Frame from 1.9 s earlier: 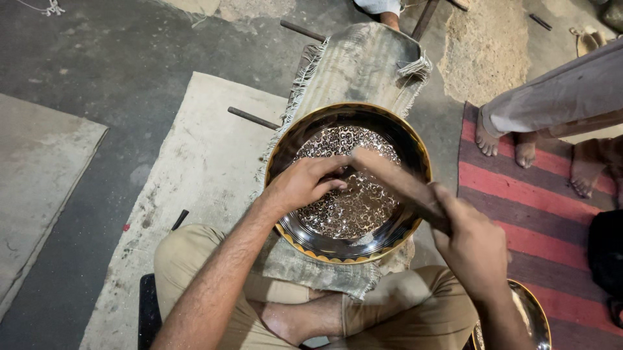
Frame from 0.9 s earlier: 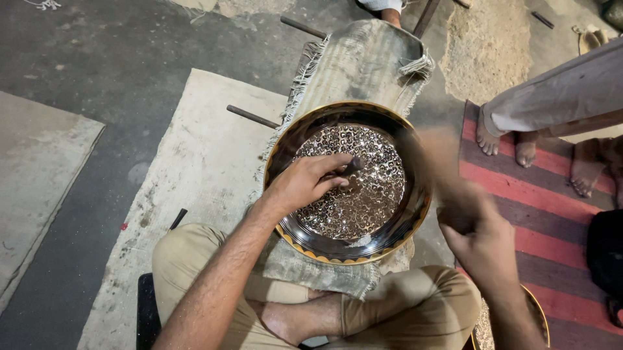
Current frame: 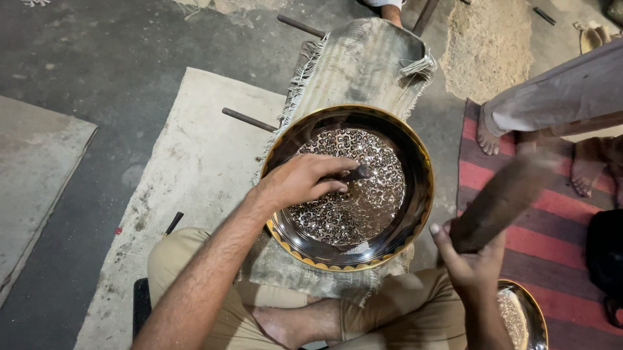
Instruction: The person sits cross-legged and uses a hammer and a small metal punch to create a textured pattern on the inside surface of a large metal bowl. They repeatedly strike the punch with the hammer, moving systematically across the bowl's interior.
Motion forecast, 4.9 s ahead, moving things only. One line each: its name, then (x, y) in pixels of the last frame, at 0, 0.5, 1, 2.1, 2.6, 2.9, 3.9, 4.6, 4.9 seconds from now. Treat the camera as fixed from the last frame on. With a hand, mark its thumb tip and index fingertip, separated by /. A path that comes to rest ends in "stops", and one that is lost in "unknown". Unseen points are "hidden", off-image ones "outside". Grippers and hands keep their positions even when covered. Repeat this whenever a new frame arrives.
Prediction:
wooden mallet stick: (494, 206) (413, 199) (440, 196) (430, 205) (465, 210) (456, 218) (430, 201) (419, 206) (458, 222)
left hand: (346, 190)/(357, 164) (346, 190)/(356, 163) (347, 191)/(358, 166) (347, 188)/(357, 162) (347, 189)/(361, 166) (348, 186)/(363, 161) (350, 188)/(367, 166) stops
right hand: (435, 228)/(464, 210) (431, 234)/(447, 197) (428, 234)/(449, 196) (448, 243)/(464, 206) (443, 241)/(466, 205) (439, 251)/(470, 223) (427, 233)/(450, 199) (431, 242)/(457, 210) (436, 244)/(461, 215)

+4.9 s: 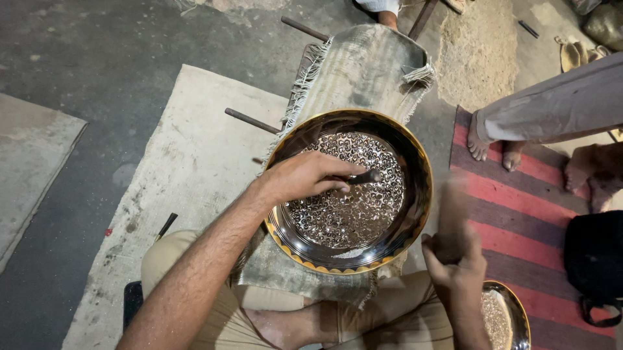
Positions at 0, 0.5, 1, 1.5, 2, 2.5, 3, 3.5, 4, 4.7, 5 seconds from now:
wooden mallet stick: (451, 226) (424, 214) (421, 214) (428, 227) (427, 221) (422, 227) (445, 238) (424, 224) (424, 221) (490, 173) (422, 166)
small dark metal punch: (364, 177) (364, 177) (363, 175) (368, 181) (369, 180) (370, 181) (371, 181) (370, 179) (370, 176) (346, 165) (346, 163)
left hand: (349, 191)/(368, 169) (350, 190)/(367, 167) (350, 190)/(366, 167) (352, 194)/(371, 174) (355, 194)/(376, 175) (352, 193)/(373, 175) (351, 193)/(374, 177) (352, 190)/(375, 172) (352, 190)/(371, 170) (345, 181)/(344, 152) (345, 181)/(343, 151)
right hand: (429, 247)/(453, 219) (440, 250)/(457, 218) (437, 251)/(453, 220) (415, 261)/(449, 234) (420, 250)/(447, 226) (419, 254)/(451, 229) (421, 259)/(447, 229) (436, 263)/(453, 227) (438, 260)/(454, 226) (446, 206)/(479, 173) (435, 207)/(452, 161)

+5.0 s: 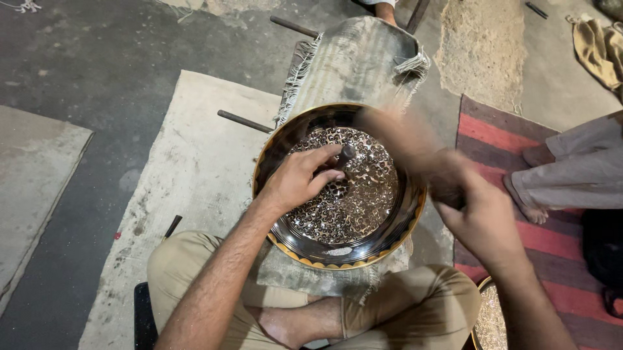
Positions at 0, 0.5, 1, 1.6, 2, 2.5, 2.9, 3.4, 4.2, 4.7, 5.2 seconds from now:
wooden mallet stick: (421, 157) (416, 165) (403, 177) (411, 180) (426, 178) (453, 164) (444, 166) (434, 164) (375, 139) (386, 153) (386, 160)
small dark metal punch: (343, 158) (343, 160) (341, 163) (344, 161) (346, 160) (349, 154) (350, 156) (318, 148) (317, 164) (317, 170) (319, 174)
left hand: (343, 176)/(340, 146) (342, 176)/(343, 148) (341, 176)/(345, 147) (341, 177)/(345, 149) (342, 176)/(346, 150) (344, 172)/(347, 146) (343, 173)/(349, 147) (329, 167)/(322, 141) (321, 178)/(319, 158) (323, 176)/(322, 159) (322, 177)/(323, 165)
right hand: (435, 199)/(450, 151) (435, 204)/(445, 159) (434, 213)/(447, 169) (438, 219)/(447, 176) (445, 219)/(455, 173) (441, 201)/(461, 164) (441, 204)/(457, 164) (445, 206)/(467, 162) (432, 164)/(410, 119) (433, 168)/(404, 128) (431, 182)/(411, 130)

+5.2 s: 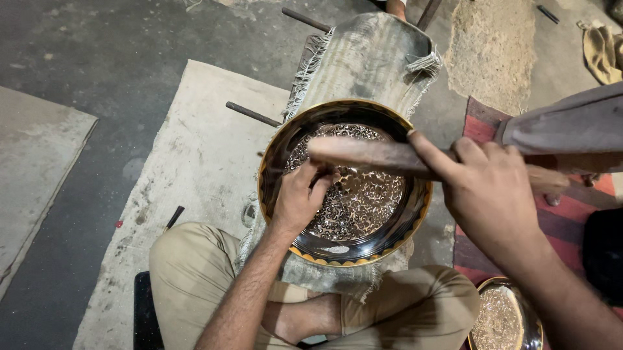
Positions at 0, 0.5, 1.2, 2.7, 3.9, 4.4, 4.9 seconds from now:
wooden mallet stick: (394, 158) (404, 159) (402, 150) (445, 194) (421, 196) (423, 201) (461, 207)
small dark metal punch: (324, 170) (326, 168) (330, 162) (363, 164) stops
left hand: (327, 174)/(329, 161) (329, 176)/(332, 151) (332, 170)/(328, 146) (353, 180)/(368, 155) stops
right hand: (438, 183)/(422, 129) (448, 184)/(432, 132) (454, 174)/(439, 122) (422, 219)/(458, 192) (425, 233)/(448, 197) (436, 241)/(462, 203) (434, 237)/(458, 202)

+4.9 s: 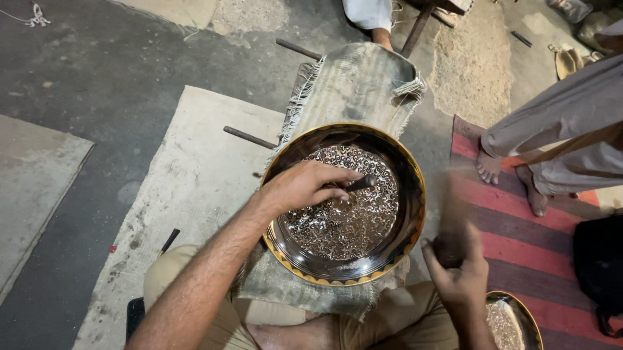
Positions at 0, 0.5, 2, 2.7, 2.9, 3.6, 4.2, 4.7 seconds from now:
wooden mallet stick: (452, 224) (418, 208) (404, 185) (428, 179) (412, 182) (443, 169) (419, 181) (430, 220)
small dark metal punch: (359, 184) (337, 169) (338, 179) (341, 177) (340, 177) (345, 173) (308, 158) (347, 189)
left hand: (348, 199)/(361, 176) (340, 186)/(335, 155) (339, 190)/(338, 166) (337, 191)/(338, 164) (338, 192)/(338, 166) (342, 190)/(342, 164) (321, 178)/(317, 150) (338, 206)/(348, 180)
right hand: (427, 254)/(449, 218) (437, 250)/(449, 205) (441, 219)/(444, 168) (439, 223)/(443, 175) (437, 222)/(443, 175) (444, 218)/(453, 174) (411, 221)/(436, 187) (415, 254)/(433, 229)

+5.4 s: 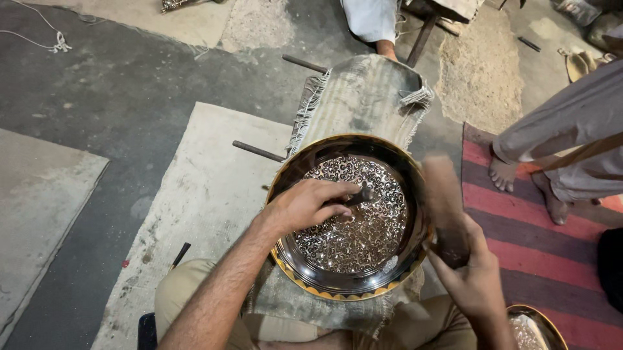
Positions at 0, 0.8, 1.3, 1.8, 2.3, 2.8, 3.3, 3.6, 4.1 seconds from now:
wooden mallet stick: (447, 214) (440, 224) (454, 237) (462, 232) (428, 210) (442, 196) (412, 211) (440, 213) (422, 220)
small dark metal punch: (358, 197) (362, 200) (362, 200) (359, 197) (343, 174) (352, 197) stops
left hand: (350, 214)/(359, 187) (352, 215)/(363, 191) (351, 215)/(364, 194) (350, 212)/(360, 188) (347, 196)/(345, 163) (347, 213)/(355, 186) (347, 213)/(354, 187) stops
right hand: (432, 253)/(451, 216) (430, 263)/(454, 222) (440, 269)/(458, 231) (442, 260)/(465, 226) (420, 249)/(444, 216) (438, 235)/(469, 203) (436, 251)/(452, 211) (440, 254)/(452, 215) (430, 252)/(452, 217)

